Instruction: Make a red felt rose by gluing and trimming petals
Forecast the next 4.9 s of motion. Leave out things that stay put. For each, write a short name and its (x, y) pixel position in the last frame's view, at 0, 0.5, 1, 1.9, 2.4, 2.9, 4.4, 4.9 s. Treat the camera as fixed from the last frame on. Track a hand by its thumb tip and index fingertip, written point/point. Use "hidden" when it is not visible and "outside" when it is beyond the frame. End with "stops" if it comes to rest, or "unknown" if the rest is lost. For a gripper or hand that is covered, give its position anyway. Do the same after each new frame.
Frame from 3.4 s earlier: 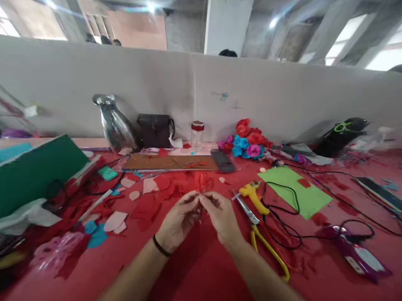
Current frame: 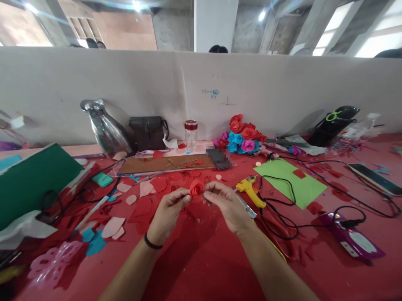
red felt rose: (197, 189) (198, 190) (190, 183) (189, 187) (189, 187) (189, 187) (203, 179) (212, 171)
left hand: (194, 197)/(194, 197) (195, 199)/(194, 197) (193, 197)/(189, 196) (187, 198)/(181, 189) (183, 197)/(181, 185) (186, 197)/(182, 196) (133, 175)/(133, 189) (142, 190)/(145, 192)
right hand: (203, 193)/(204, 194) (204, 195)/(208, 201) (190, 203)/(189, 201) (192, 202)/(191, 205) (193, 202)/(192, 204) (195, 201)/(191, 203) (202, 192)/(202, 193) (208, 188)/(209, 187)

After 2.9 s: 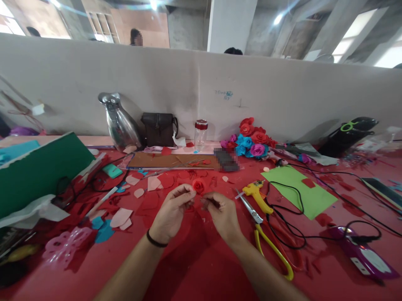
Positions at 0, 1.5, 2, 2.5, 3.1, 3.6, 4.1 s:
red felt rose: (199, 186) (213, 178) (222, 172) (218, 174) (210, 179) stops
left hand: (196, 195)/(192, 194) (145, 169)/(145, 182) (150, 184)/(153, 186) (148, 194)/(148, 196) (148, 192)/(150, 185) unknown
right hand: (204, 200)/(199, 202) (211, 192)/(210, 193) (217, 188)/(217, 187) (215, 188)/(214, 189) (211, 192)/(209, 193) (209, 194)/(207, 195) (208, 194)/(206, 196)

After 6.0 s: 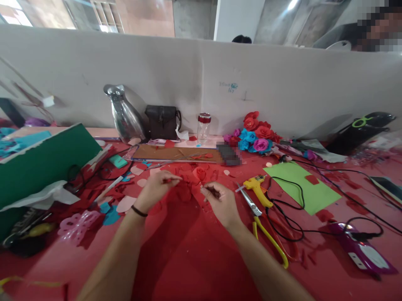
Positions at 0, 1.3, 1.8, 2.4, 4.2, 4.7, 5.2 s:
red felt rose: (200, 174) (160, 155) (136, 155) (161, 165) (190, 189) (200, 198) (201, 203)
yellow hot glue gun: (256, 188) (256, 188) (256, 188) (256, 188) (253, 186) (282, 199) (224, 232)
red felt petal: (183, 191) (185, 193) (183, 189) (180, 182) (186, 240) stops
left hand: (178, 183)/(181, 183) (171, 170)/(165, 174) (153, 165)/(149, 171) (179, 178)/(176, 176) (197, 211)/(192, 208) (197, 218)/(195, 214) (198, 219)/(194, 216)
right hand: (202, 189)/(201, 191) (193, 188)/(189, 188) (183, 195)/(177, 190) (187, 182)/(190, 184) (256, 194)/(255, 191) (267, 204)/(263, 209) (216, 245)/(218, 242)

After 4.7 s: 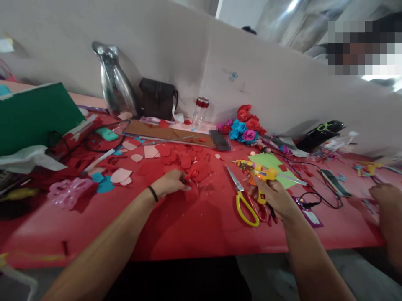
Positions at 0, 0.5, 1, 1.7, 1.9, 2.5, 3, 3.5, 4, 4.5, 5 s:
red felt rose: (194, 174) (195, 179) (194, 178) (195, 180) (195, 180) (196, 179) (195, 179) (195, 176) (193, 166) (194, 157) (196, 149)
yellow hot glue gun: (263, 174) (216, 199) (212, 199) (218, 198) (221, 197) (224, 196) (218, 199) (232, 192) (236, 166) (241, 169) (241, 169)
red felt petal: (202, 191) (202, 191) (202, 191) (202, 191) (202, 191) (202, 191) (202, 191) (202, 191) (202, 191) (201, 167) (212, 159)
left hand: (191, 190)/(189, 187) (191, 192)/(187, 190) (190, 192)/(187, 190) (187, 194)/(189, 189) (187, 195)/(189, 190) (187, 195)/(189, 191) (187, 194)/(188, 190) (187, 190)/(185, 188) (189, 174)/(187, 175) (196, 169)/(194, 162) (196, 155)/(190, 159)
right hand: (251, 178)/(246, 184) (209, 207)/(208, 208) (205, 208)/(202, 205) (210, 205)/(207, 204) (213, 204)/(211, 204) (216, 202)/(211, 197) (210, 205)/(206, 201) (225, 196)/(221, 192) (226, 164)/(226, 159) (199, 165)/(194, 167) (216, 152)/(213, 153)

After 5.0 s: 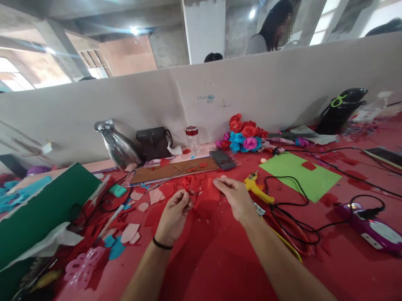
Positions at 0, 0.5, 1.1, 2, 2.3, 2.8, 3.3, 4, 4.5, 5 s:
red felt rose: (191, 185) (195, 188) (196, 191) (197, 192) (198, 192) (198, 192) (196, 190) (196, 190) (197, 190) (194, 190)
red felt petal: (211, 191) (210, 188) (208, 187) (207, 191) (206, 191) (206, 190) (202, 188) (199, 190) (200, 190) (196, 192)
left hand: (191, 193)/(189, 197) (201, 199)/(199, 200) (203, 201)/(202, 204) (204, 202)/(202, 205) (204, 203)/(203, 205) (204, 202)/(202, 204) (203, 201)/(201, 201) (201, 200)/(200, 201) stops
right hand: (213, 182)/(212, 181) (213, 180)/(213, 185) (212, 183)/(212, 186) (208, 186)/(207, 189) (209, 187)/(207, 190) (213, 185)/(209, 189) (200, 198)/(197, 196) (200, 198)/(197, 197) (198, 200)/(197, 198) (202, 194)/(201, 191)

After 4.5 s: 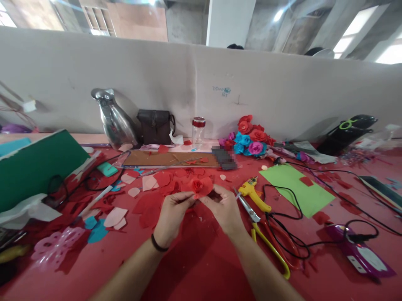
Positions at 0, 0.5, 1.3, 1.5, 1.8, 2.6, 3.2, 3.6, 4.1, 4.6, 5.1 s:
red felt rose: (199, 186) (195, 185) (200, 192) (200, 192) (201, 192) (202, 188) (199, 185) (196, 178) (200, 180) stops
red felt petal: (205, 186) (202, 188) (207, 195) (207, 196) (208, 194) hidden hidden hidden hidden hidden hidden
right hand: (198, 196)/(197, 194) (205, 191)/(203, 188) (200, 202)/(195, 194) (200, 203)/(196, 194) (197, 203)/(195, 194) (197, 198)/(197, 193) (217, 182)/(213, 182) (203, 190)/(203, 188) (202, 193)/(204, 193) (209, 188)/(211, 188) (201, 194)/(209, 193)

